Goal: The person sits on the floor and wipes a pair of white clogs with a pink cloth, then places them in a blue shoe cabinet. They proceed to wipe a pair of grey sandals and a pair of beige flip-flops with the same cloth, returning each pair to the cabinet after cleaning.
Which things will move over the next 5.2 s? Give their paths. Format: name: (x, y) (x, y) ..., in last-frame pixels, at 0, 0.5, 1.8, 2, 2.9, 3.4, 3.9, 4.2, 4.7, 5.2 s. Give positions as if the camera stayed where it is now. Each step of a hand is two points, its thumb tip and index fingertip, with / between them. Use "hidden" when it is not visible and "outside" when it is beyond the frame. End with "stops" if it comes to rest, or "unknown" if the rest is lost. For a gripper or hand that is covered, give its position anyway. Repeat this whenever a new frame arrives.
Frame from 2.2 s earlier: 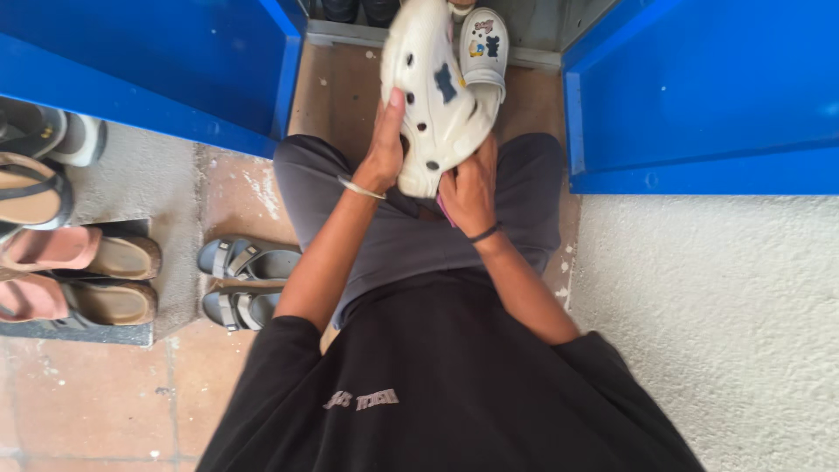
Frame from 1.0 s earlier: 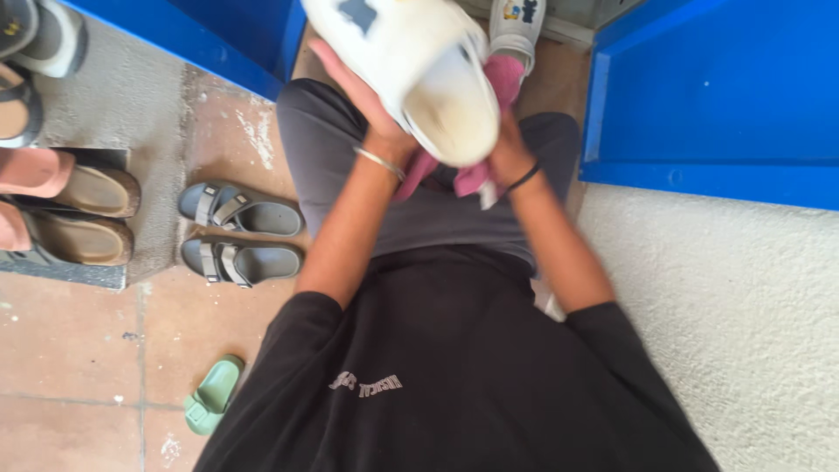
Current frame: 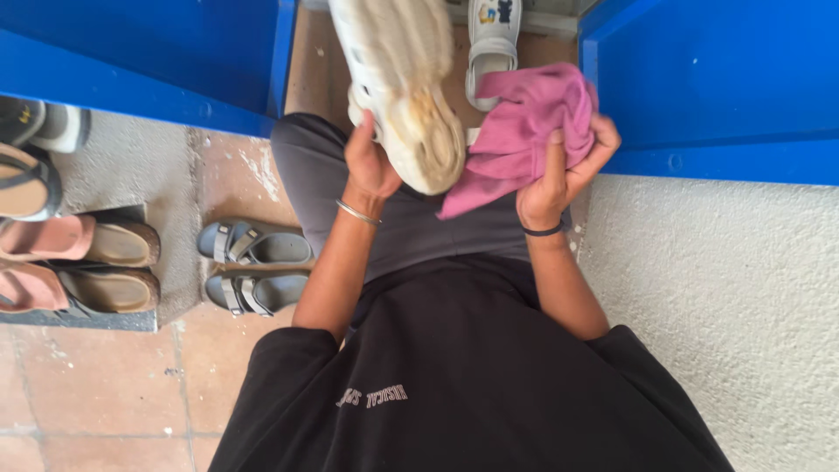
white clog with charms: (400, 85) (441, 101) (445, 26) (445, 26) (445, 26) (447, 34) outside outside outside outside
white clog with charms: (493, 42) (493, 42) (493, 42) (493, 42) (493, 42) (507, 29) outside outside outside outside
pink cloth: (524, 131) (486, 85) (478, 153) (451, 160) (435, 158) (433, 157) (425, 160) (425, 157) (325, 6) (413, 16)
left hand: (375, 105)/(402, 78) (433, 111)/(437, 82) (460, 82)/(445, 70) (441, 113)/(441, 94) (426, 121)/(421, 111) (418, 119)/(414, 112) (404, 122)/(401, 113) (411, 119)/(404, 107) outside outside
right hand: (527, 143)/(553, 124) (502, 68)/(514, 42) (496, 123)/(500, 115) (470, 117)/(469, 112) (446, 86)/(478, 72) (465, 68)/(490, 51) outside outside outside outside

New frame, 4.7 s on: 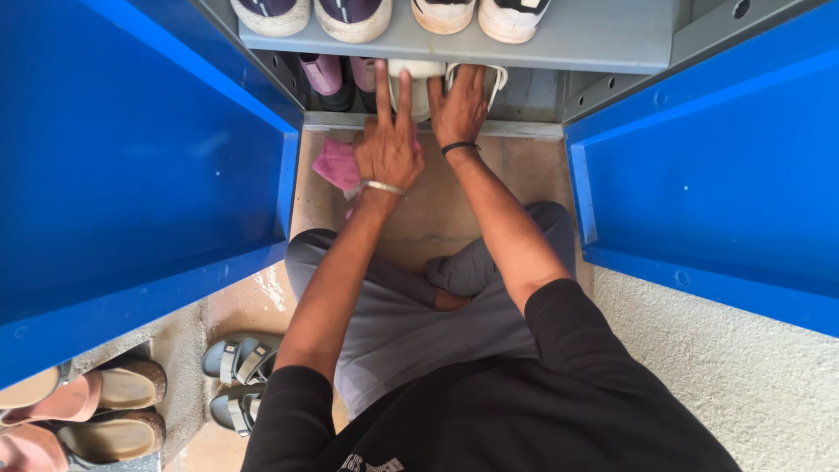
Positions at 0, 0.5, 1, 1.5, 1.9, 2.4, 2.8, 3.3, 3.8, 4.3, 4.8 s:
white clog with charms: (414, 83) (419, 73) (419, 79) (418, 74) (418, 70) (413, 67) (409, 68) (391, 73) (337, 99) (320, 63) hidden
white clog with charms: (488, 79) (486, 69) (479, 80) (462, 78) (450, 77) (457, 74) (453, 73) (447, 72) (435, 83) (354, 64) hidden
pink cloth: (338, 164) (418, 158) (423, 152) (405, 130) (405, 124) (412, 131) (419, 141) (409, 141) (383, 179) (343, 103) (344, 113)
left hand: (412, 139)/(399, 70) (418, 128)/(402, 60) (421, 114)/(391, 57) (404, 84)/(393, 71) (405, 82)/(397, 70) (410, 96)/(392, 56) (412, 107)/(381, 61) (408, 112)/(382, 68) (355, 145)/(340, 144) (320, 65)/(295, 57) (318, 70)/(290, 51)
right hand: (431, 73)/(462, 55) (431, 55)/(449, 52) (443, 116)/(466, 76) (440, 77)/(448, 57) (443, 80)/(454, 59) (455, 86)/(466, 61) (450, 80)/(448, 64) (455, 85)/(454, 62) (429, 125)/(417, 106) (374, 87)/(356, 62) (356, 78)/(344, 56)

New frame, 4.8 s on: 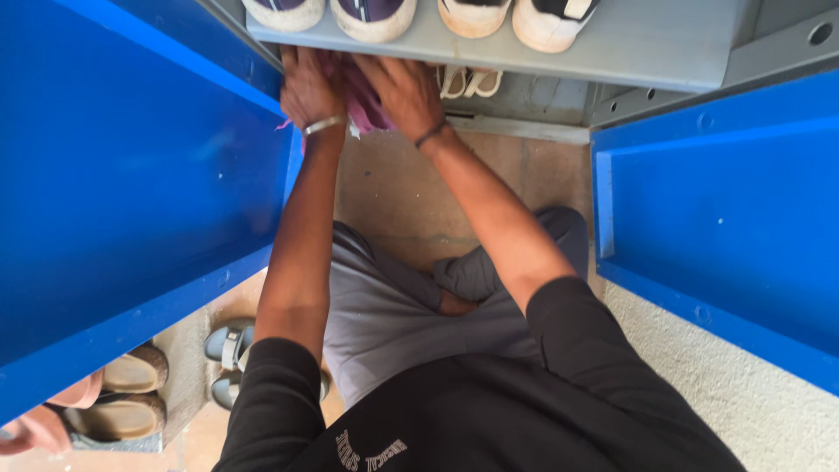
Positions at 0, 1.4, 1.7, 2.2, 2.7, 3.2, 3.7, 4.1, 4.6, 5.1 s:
pink cloth: (362, 105) (276, 384) (261, 413) (275, 416) (481, 282) (565, 296) (536, 286) (490, 295) (461, 231) (512, 293)
grey two-strap sandal: (225, 392) (225, 392) (261, 405) (239, 397) (301, 369) (412, 192) (401, 188) (398, 185) (404, 179) (392, 226)
grey two-strap sandal: (229, 345) (229, 345) (229, 345) (242, 374) (345, 395) (475, 187) (477, 190) (477, 190) (472, 165) (518, 229)
left hand: (336, 57)/(307, 35) (242, 420)/(242, 412) (283, 389)/(276, 403) (269, 384)/(274, 390) (324, 412)/(315, 408) (469, 229)/(443, 219) (447, 220)/(416, 210) (399, 201)/(408, 208) (375, 207)/(396, 206) (395, 220)/(411, 210)
right hand: (377, 72)/(366, 47) (252, 382)/(247, 344) (237, 411)/(226, 376) (266, 412)/(253, 374) (499, 260)/(496, 234) (594, 287)/(596, 261) (579, 269)/(567, 244) (505, 262)/(498, 257) (479, 199)/(461, 201) (507, 230)/(486, 228)

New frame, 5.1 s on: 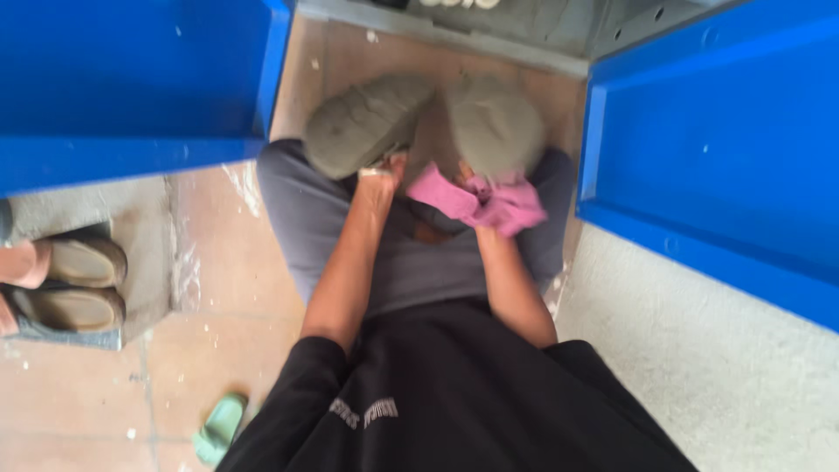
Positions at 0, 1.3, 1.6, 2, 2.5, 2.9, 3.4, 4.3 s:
pink cloth: (482, 202) (457, 157) (472, 144) (447, 172) (524, 140) (482, 168) (497, 152) (489, 222)
grey two-strap sandal: (367, 125) (388, 85) (386, 77) (435, 110) (398, 168) (395, 203) (400, 201) (436, 173)
grey two-strap sandal: (496, 125) (455, 88) (474, 83) (465, 257) stops
left hand: (370, 116)/(387, 106) (367, 101)/(377, 108) (371, 100)/(381, 98) (384, 127)/(400, 119) (310, 146)/(381, 184) (358, 144)/(438, 158) (338, 156)/(404, 210) (308, 188)/(355, 160)
right hand: (485, 134)/(464, 132) (489, 108)/(455, 98) (497, 101)/(464, 92) (477, 124)/(456, 103) (510, 150)/(530, 113) (477, 152)/(490, 122) (514, 172)/(513, 173) (472, 151)/(457, 125)

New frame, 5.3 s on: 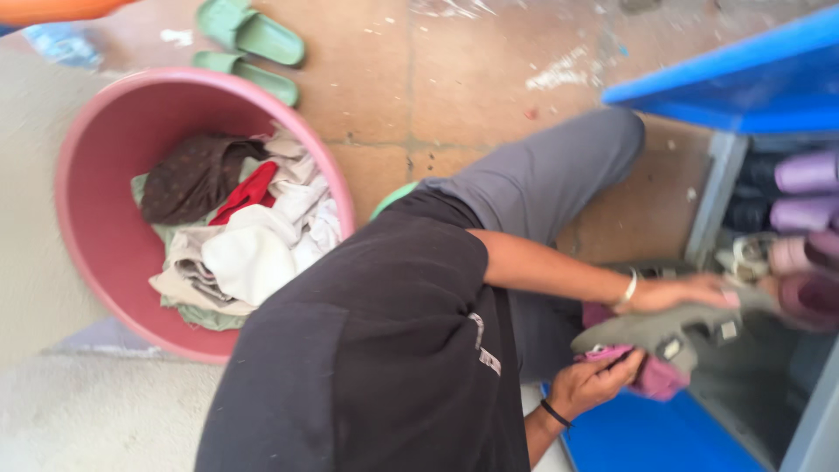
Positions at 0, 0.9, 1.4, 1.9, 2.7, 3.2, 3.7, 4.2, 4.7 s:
pink cloth: (649, 374) (685, 302) (616, 292) (641, 319) (766, 302) (674, 287) outside (771, 320) (670, 253)
grey two-strap sandal: (675, 330) (712, 235) (701, 268) (653, 268) (762, 222) (765, 209) (616, 234) (760, 211) (745, 198)
left hand: (728, 301)/(740, 293) (773, 188)/(794, 175) (784, 232)/(798, 186) (702, 230)/(720, 220) (804, 158)/(808, 207) (807, 141)/(807, 201) (719, 173)/(707, 200) (824, 134)/(817, 215) (782, 131)/(784, 172)
right hand: (614, 347)/(638, 349) (645, 267)/(675, 252) (685, 306)/(722, 282) (596, 298)/(611, 288) (701, 292)/(726, 279) (660, 293)/(664, 284) (794, 256)/(828, 248) outside (664, 256)/(678, 254)

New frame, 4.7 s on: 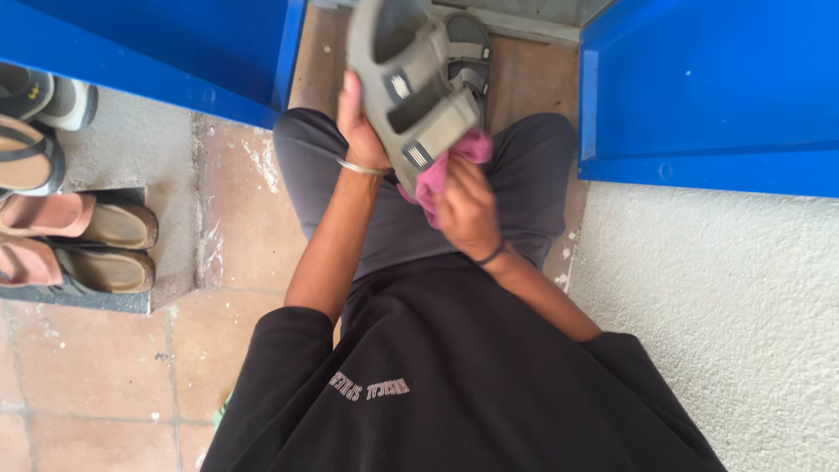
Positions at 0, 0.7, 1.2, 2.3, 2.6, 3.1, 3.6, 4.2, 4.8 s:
pink cloth: (443, 173) (434, 130) (558, 124) (524, 90) (401, 81) (490, 84) (507, 152) (426, 137) (431, 141)
grey two-strap sandal: (409, 89) (436, 115) (382, 92) (390, 131) (406, 169) (392, 148) (385, 117) (395, 118) (416, 128)
left hand: (340, 69)/(394, 42) (369, 68)/(418, 70) (332, 64)/(332, 35) (327, 103)/(406, 73) (344, 110)/(396, 90) (330, 114)/(407, 79) (321, 107)/(378, 36) (352, 123)/(389, 61) (368, 102)/(425, 74)
right hand: (443, 181)/(448, 164) (437, 185)/(425, 159) (555, 143)/(537, 118) (552, 114)/(524, 89) (445, 113)/(446, 107) (512, 120)/(496, 109) (544, 134)/(526, 121) (422, 220)/(402, 168) (417, 187)/(430, 124)

